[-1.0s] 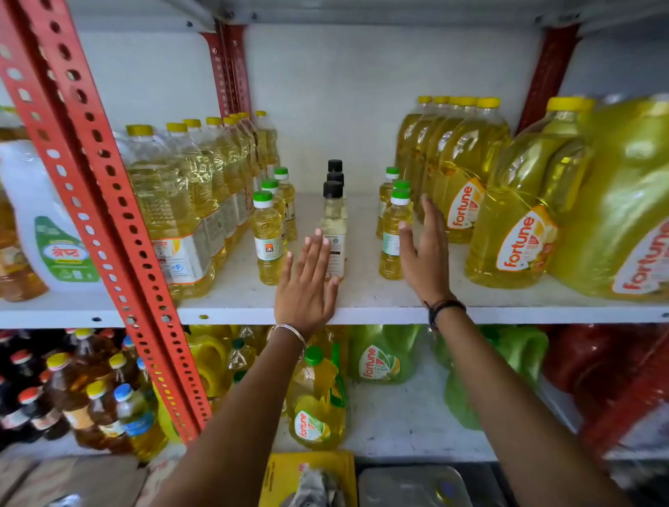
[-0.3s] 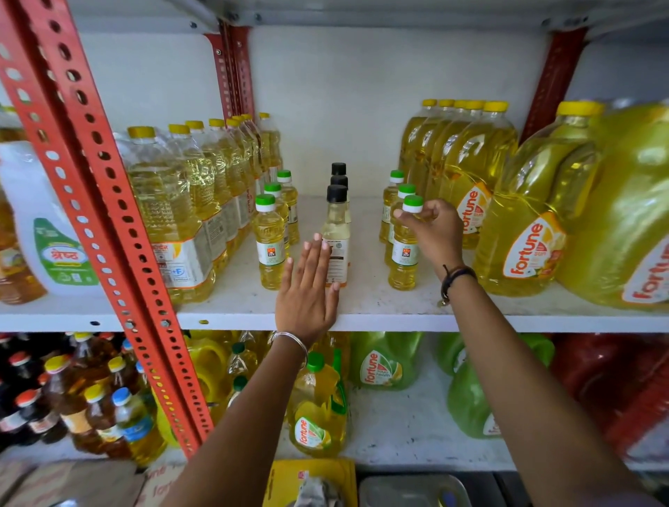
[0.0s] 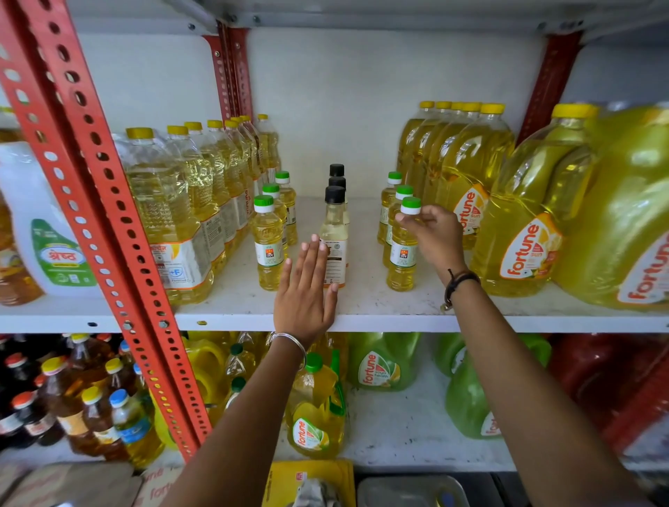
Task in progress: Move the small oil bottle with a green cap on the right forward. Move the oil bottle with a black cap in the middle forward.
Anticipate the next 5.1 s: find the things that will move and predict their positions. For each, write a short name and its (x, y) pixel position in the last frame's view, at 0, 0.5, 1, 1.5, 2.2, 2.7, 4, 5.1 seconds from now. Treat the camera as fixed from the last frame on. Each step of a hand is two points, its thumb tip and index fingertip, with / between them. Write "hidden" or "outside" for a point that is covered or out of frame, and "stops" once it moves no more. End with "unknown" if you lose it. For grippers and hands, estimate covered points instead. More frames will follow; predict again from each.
small oil bottle with green cap: (403, 247) (406, 249) (411, 258) (418, 265) (420, 259) stops
oil bottle with black cap: (334, 238) (334, 238) (334, 238) (334, 238) (334, 238) (334, 238) (344, 245) (337, 260)
left hand: (332, 280)/(317, 243) (332, 280)/(317, 242) (333, 280)/(316, 243) (333, 280)/(317, 244) (326, 278)/(309, 241) (282, 277)/(266, 239) stops
right hand: (397, 215)/(406, 212) (398, 217)/(404, 216) (405, 218)/(413, 219) (412, 226)/(420, 226) (420, 222)/(446, 220) (338, 220)/(352, 206) (336, 205)/(342, 202) (330, 218)/(336, 209)

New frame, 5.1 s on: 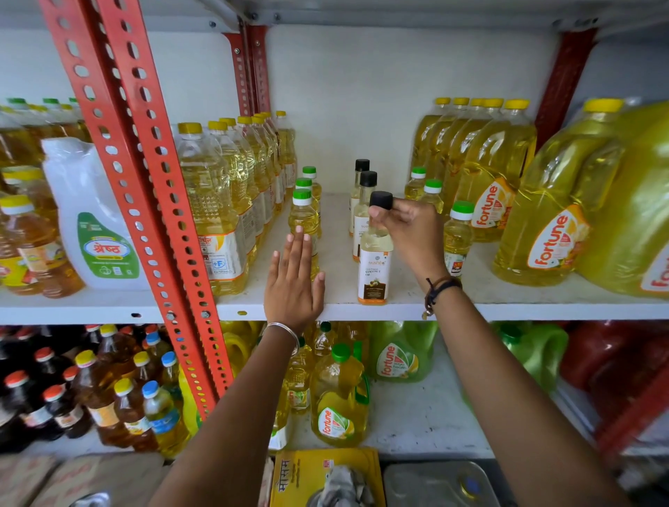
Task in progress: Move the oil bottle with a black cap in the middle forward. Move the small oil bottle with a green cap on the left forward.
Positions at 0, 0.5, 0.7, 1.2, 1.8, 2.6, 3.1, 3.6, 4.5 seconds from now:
small oil bottle with green cap: (303, 227) (303, 227) (303, 227) (303, 227) (303, 227) (301, 239) (296, 241) (297, 244) (296, 254)
left hand: (318, 269)/(302, 235) (318, 270)/(302, 234) (318, 270)/(302, 234) (318, 270)/(302, 235) (321, 272)/(305, 235) (260, 271)/(243, 234) stops
right hand: (372, 209)/(376, 201) (373, 207)/(377, 198) (376, 208)/(380, 198) (374, 209)/(379, 200) (379, 212)/(392, 200) (297, 210)/(302, 195) (280, 207)/(298, 209) (282, 211)/(293, 207) (282, 219)/(294, 212)

